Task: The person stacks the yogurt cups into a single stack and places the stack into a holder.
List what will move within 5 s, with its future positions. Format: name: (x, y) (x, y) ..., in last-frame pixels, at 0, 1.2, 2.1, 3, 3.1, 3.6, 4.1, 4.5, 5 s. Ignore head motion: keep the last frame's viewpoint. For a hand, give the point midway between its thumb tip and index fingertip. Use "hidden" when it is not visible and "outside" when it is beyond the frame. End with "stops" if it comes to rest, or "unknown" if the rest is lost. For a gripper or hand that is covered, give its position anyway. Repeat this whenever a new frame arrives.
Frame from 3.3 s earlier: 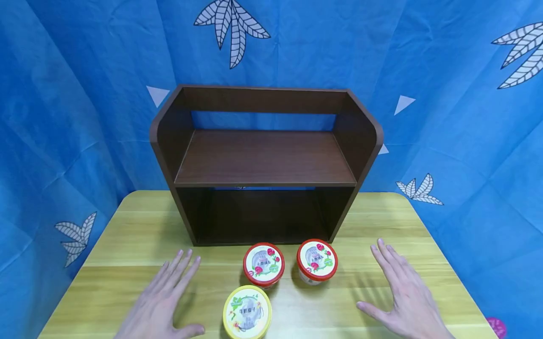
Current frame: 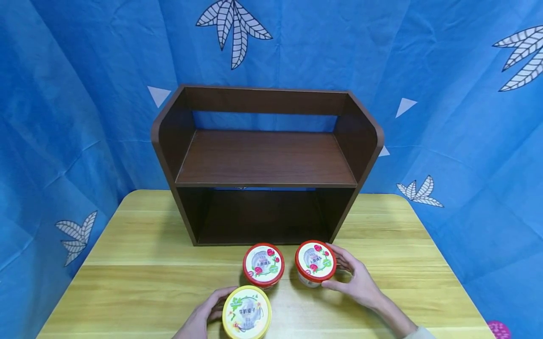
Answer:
yogurt cup with yellow lid: (247, 314) (246, 313) (246, 314) (246, 314) (246, 314) (246, 314) (246, 314) (242, 317) (237, 322)
strawberry yogurt cup with red lid: (315, 264) (314, 264) (319, 264) (313, 268) (311, 268) (297, 276) (280, 284) (271, 289) (262, 294)
right hand: (325, 261) (322, 261) (328, 260) (322, 265) (320, 266) (307, 273) (291, 278) (282, 283) (273, 289)

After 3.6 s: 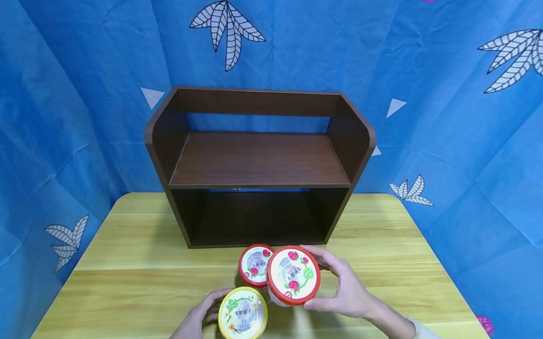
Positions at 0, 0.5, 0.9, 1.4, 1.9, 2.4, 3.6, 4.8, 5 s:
yogurt cup with yellow lid: (243, 315) (242, 315) (238, 318) (234, 323) (229, 326) (227, 329) (225, 332) hidden hidden
strawberry yogurt cup with red lid: (293, 276) (276, 284) (267, 289) (258, 295) (252, 298) (249, 301) stops
right hand: (303, 272) (287, 277) (278, 282) (269, 289) (265, 293) (261, 294) (259, 296) (277, 280) (282, 274)

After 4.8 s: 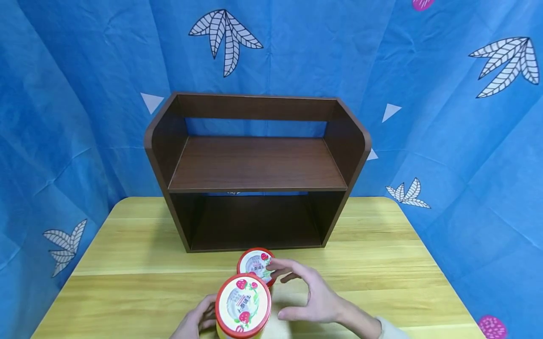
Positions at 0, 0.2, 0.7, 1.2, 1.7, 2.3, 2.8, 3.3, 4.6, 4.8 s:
strawberry yogurt cup with red lid: (256, 265) (256, 265) (256, 265) (256, 265) (256, 265) (259, 265) (258, 265) (259, 265) (273, 260) (277, 258)
right hand: (275, 283) (280, 277) (286, 262) (282, 262) (275, 265) (269, 266) (267, 266) (266, 267) (282, 257) (286, 256)

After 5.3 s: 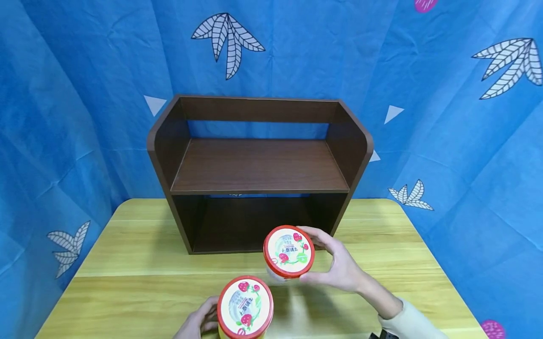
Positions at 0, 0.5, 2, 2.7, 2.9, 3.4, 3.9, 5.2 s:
strawberry yogurt cup with red lid: (288, 253) (292, 250) (259, 277) (251, 284) (249, 286) (245, 287) stops
right hand: (299, 251) (302, 246) (274, 270) (264, 276) (263, 277) (259, 277) (260, 277) (286, 260)

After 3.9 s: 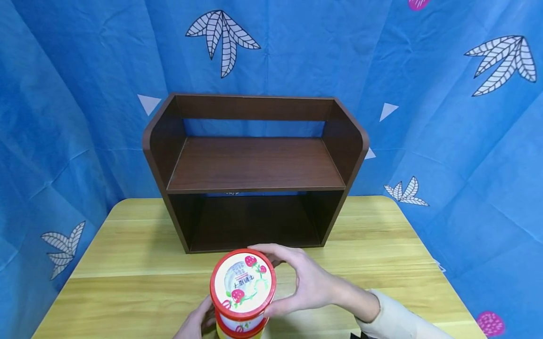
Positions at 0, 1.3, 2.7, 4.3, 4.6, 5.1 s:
yogurt cup with yellow lid: (238, 337) (239, 338) outside (238, 332) (236, 323) (232, 301)
strawberry yogurt cup with red lid: (241, 325) (241, 325) (241, 325) (243, 315) (242, 301) (236, 277)
strawberry yogurt cup with red lid: (243, 284) (241, 285) (241, 285) (239, 279) (237, 267) (226, 242)
left hand: (229, 307) (230, 308) (230, 309) (230, 307) (232, 298) (227, 281)
right hand: (257, 274) (283, 257) (347, 216) (338, 210) stops

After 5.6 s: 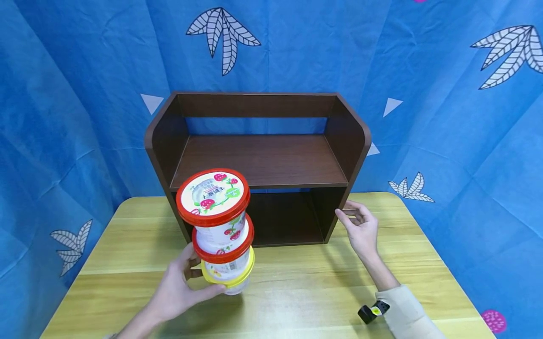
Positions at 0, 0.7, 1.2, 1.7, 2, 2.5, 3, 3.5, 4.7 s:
yogurt cup with yellow lid: (230, 277) (229, 255) (230, 239) (225, 213) (225, 200) (231, 189) (237, 177) (241, 186) (247, 166)
strawberry yogurt cup with red lid: (225, 252) (226, 228) (225, 209) (219, 180) (218, 165) (227, 150) (232, 132) (232, 140) (246, 124)
strawberry yogurt cup with red lid: (216, 208) (219, 182) (216, 158) (207, 124) (207, 108) (218, 89) (222, 75) (217, 80) (244, 73)
left hand: (223, 262) (221, 241) (222, 223) (217, 200) (216, 186) (223, 172) (230, 161) (238, 174) (243, 150)
right hand: (341, 207) (341, 206) (341, 207) (341, 206) (341, 206) (341, 207) (346, 210) (358, 222) (348, 213)

